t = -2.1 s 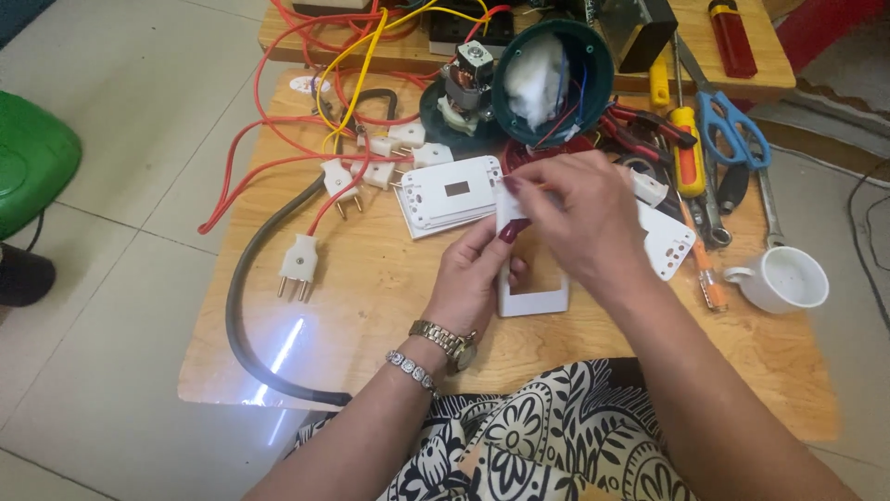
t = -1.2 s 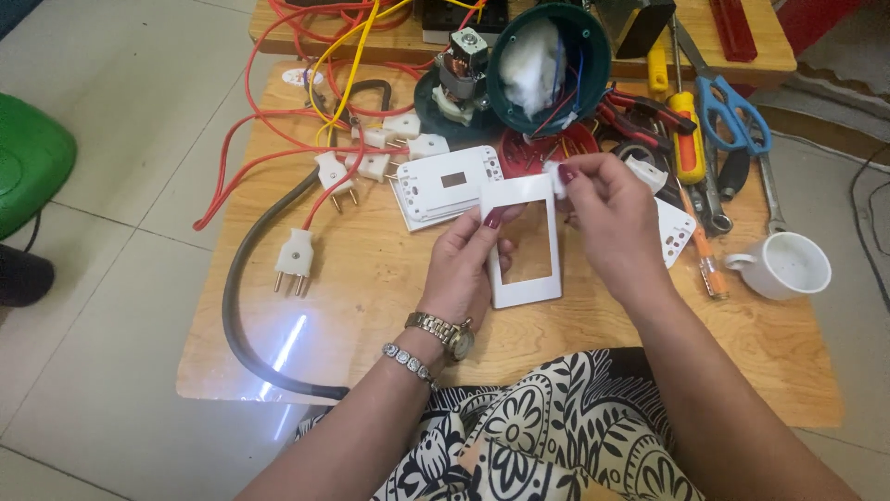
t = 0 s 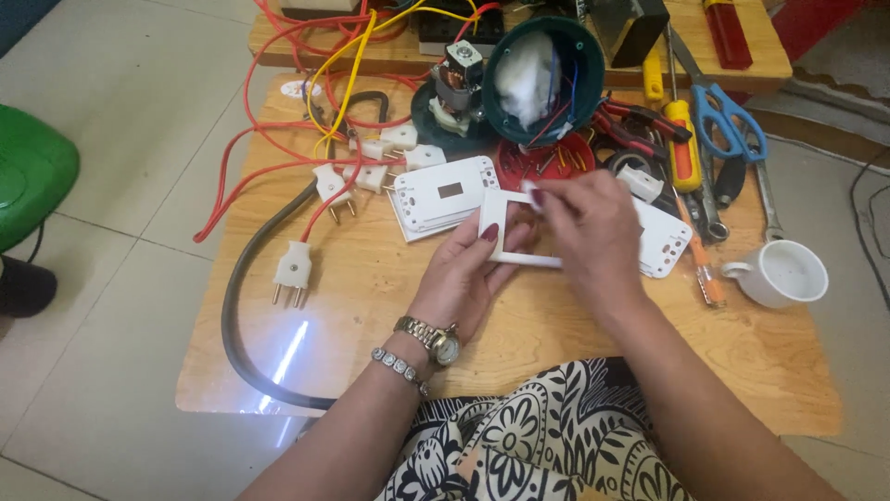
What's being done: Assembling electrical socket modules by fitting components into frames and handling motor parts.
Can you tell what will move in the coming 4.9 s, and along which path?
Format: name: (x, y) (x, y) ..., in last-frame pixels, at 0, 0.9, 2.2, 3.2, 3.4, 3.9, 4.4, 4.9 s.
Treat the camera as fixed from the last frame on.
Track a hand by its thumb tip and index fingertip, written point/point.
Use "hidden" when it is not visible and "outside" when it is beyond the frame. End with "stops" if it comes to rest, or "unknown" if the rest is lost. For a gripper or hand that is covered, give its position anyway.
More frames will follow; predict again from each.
small white cotton wad: (528, 188) (510, 186) (576, 224) (593, 231) (600, 250) (567, 237) (589, 189) (589, 182)
left hand: (497, 228)/(500, 199) (508, 234)/(513, 207) (503, 243)/(482, 191) (506, 239)/(477, 183) (504, 239)/(475, 184) (494, 225)/(470, 186) (503, 229)/(481, 182) (502, 229)/(483, 181)
right hand: (547, 202)/(540, 189) (528, 185)/(523, 182) (594, 227)/(584, 219) (611, 237)/(597, 222) (614, 249)/(604, 236) (582, 255)/(575, 239) (603, 207)/(591, 193) (603, 198)/(593, 187)

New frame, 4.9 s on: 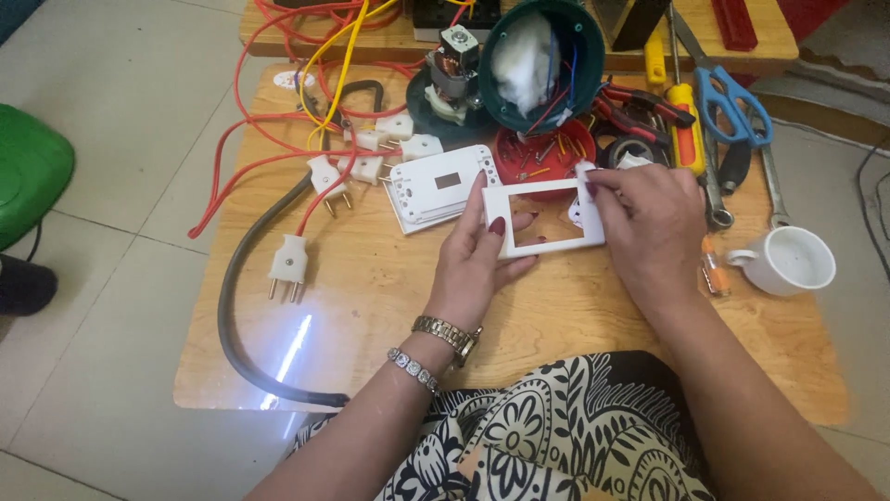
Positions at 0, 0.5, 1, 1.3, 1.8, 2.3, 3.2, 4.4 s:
white rectangular socket cover frame: (544, 218) (546, 218) (539, 218) (543, 215) (540, 213) (540, 214) (540, 215) (530, 206)
small white cotton wad: (585, 171) (595, 181) (547, 176) (598, 173) (600, 238) (589, 206) (586, 201) (494, 242)
left hand: (496, 222)/(476, 173) (497, 222)/(479, 173) (494, 219)/(477, 173) (497, 221)/(479, 172) (493, 218)/(473, 170) (493, 218)/(473, 172) (490, 218)/(472, 173) (471, 209)/(463, 173)
right hand: (600, 188)/(589, 177) (605, 199)/(600, 188) (560, 193)/(553, 180) (608, 189)/(605, 169) (614, 242)/(605, 226) (601, 207)/(594, 199) (599, 205)/(590, 199) (511, 245)/(499, 235)

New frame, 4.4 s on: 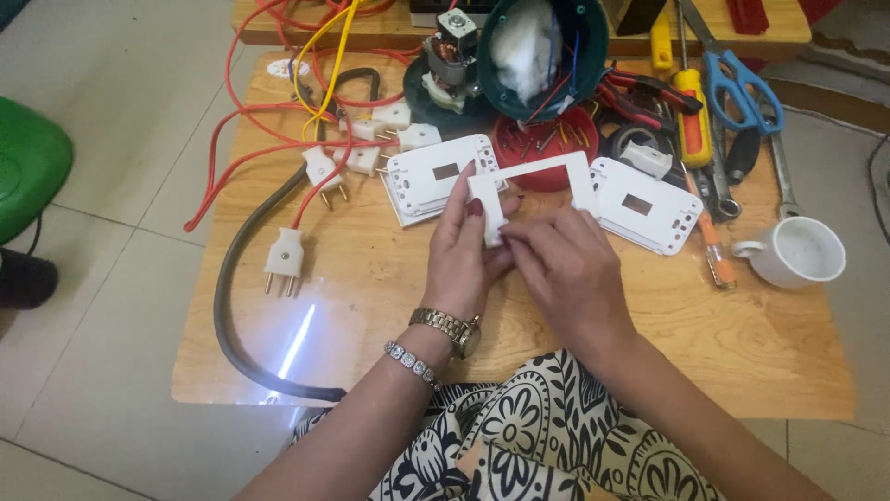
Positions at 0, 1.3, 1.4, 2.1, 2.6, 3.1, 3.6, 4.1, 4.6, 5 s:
white rectangular socket cover frame: (534, 198) (533, 207) (537, 205) (539, 200) (539, 195) (543, 196) (529, 188) (530, 189) (581, 194) (523, 214)
small white cotton wad: (496, 235) (559, 167) (574, 162) (572, 209) (568, 208) (564, 213) (537, 204) (564, 196) (645, 158) (564, 194)
white socket mounting plate: (641, 205) (641, 205) (641, 205) (641, 205) (641, 205) (641, 205) (641, 205) (671, 211) (623, 230) (690, 243)
left hand: (473, 201)/(465, 164) (480, 205)/(474, 169) (481, 204)/(475, 169) (487, 203)/(474, 159) (489, 204)/(480, 157) (492, 206)/(485, 160) (482, 202)/(472, 166) (481, 204)/(474, 170) (519, 228)/(539, 210) (465, 220)/(453, 166)
right hand: (514, 238)/(502, 228) (566, 176)/(563, 171) (585, 169)/(582, 164) (586, 219)/(577, 208) (584, 218)/(575, 206) (581, 221)/(574, 210) (552, 213)/(543, 202) (585, 202)/(573, 193) (662, 165)/(655, 153) (578, 200)/(585, 173)

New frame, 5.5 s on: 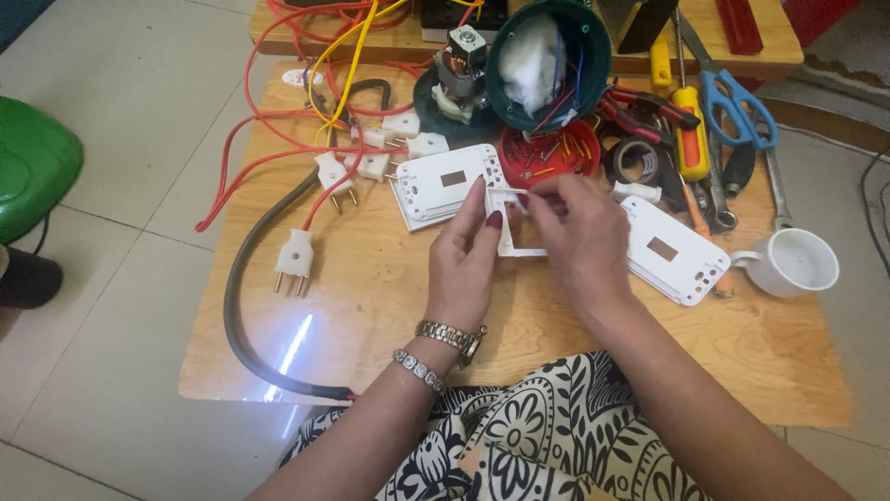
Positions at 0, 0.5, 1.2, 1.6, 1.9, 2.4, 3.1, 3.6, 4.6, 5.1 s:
white rectangular socket cover frame: (535, 223) (539, 223) (543, 226) (548, 225) (545, 226) (541, 230) (547, 223) (543, 218) (548, 213) (542, 204)
small white cotton wad: (517, 200) (528, 197) (535, 202) (554, 200) (543, 203) (510, 216) (504, 227) (500, 234) (508, 219) (503, 242)
right hand: (524, 202)/(529, 194) (530, 200)/(538, 191) (537, 208)/(541, 200) (564, 207)/(564, 199) (550, 207)/(552, 200) (520, 216)/(517, 207) (509, 225)/(502, 215) (509, 241)/(507, 230) (526, 223)/(515, 207) (518, 247)/(506, 236)

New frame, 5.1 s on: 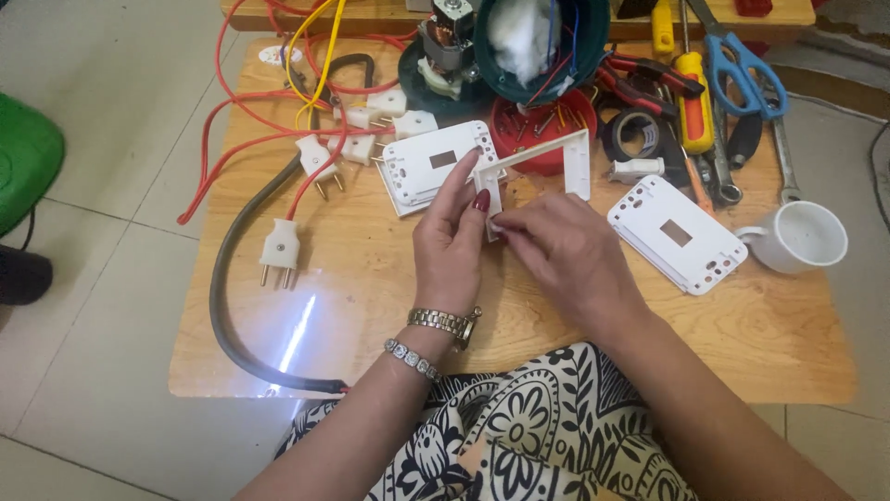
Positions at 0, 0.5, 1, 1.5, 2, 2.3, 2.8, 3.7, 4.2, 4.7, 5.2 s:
small white cotton wad: (492, 227) (552, 208) (530, 214) (552, 200) (576, 185) (590, 176) (561, 204) (576, 183) (576, 190) (575, 196) (570, 190)
left hand: (480, 203)/(472, 153) (480, 202)/(476, 164) (486, 203)/(490, 161) (489, 204)/(496, 161) (488, 204)/(491, 159) (485, 195)/(481, 154) (477, 192)/(472, 154) (488, 196)/(490, 158) stops
right hand: (509, 232)/(496, 220) (567, 208)/(562, 202) (538, 221)/(536, 214) (514, 234)/(513, 225) (509, 243)/(504, 231) (598, 190)/(593, 181) (578, 214)/(570, 206) (580, 188)/(585, 185) (582, 193)/(585, 190) stops

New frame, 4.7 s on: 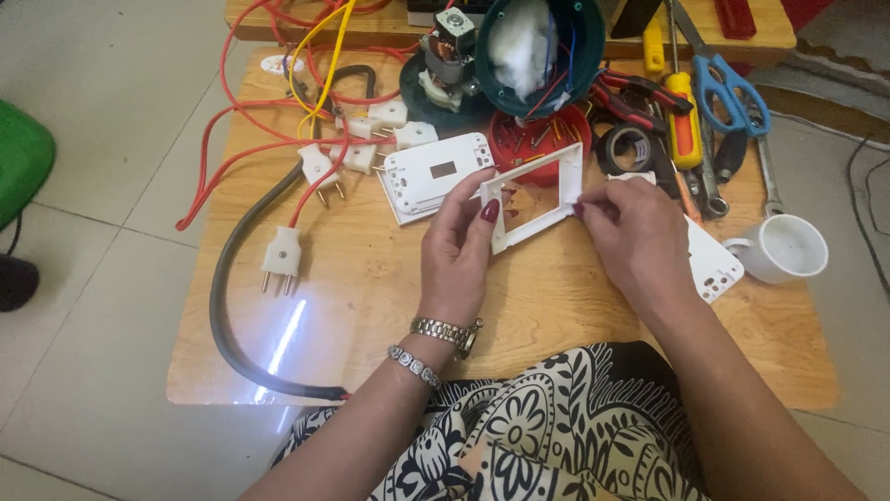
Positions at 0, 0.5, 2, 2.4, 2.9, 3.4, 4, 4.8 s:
small white cotton wad: (574, 207) (570, 201) (565, 198) (564, 205) (570, 184) (531, 175) (538, 172) (532, 176)
right hand: (585, 211)/(581, 204) (583, 208)/(581, 202) (577, 201)/(572, 194) (580, 207)/(571, 204) (576, 187)/(573, 179) (535, 180)/(533, 170) (547, 178)/(544, 172) (545, 176)/(539, 170)

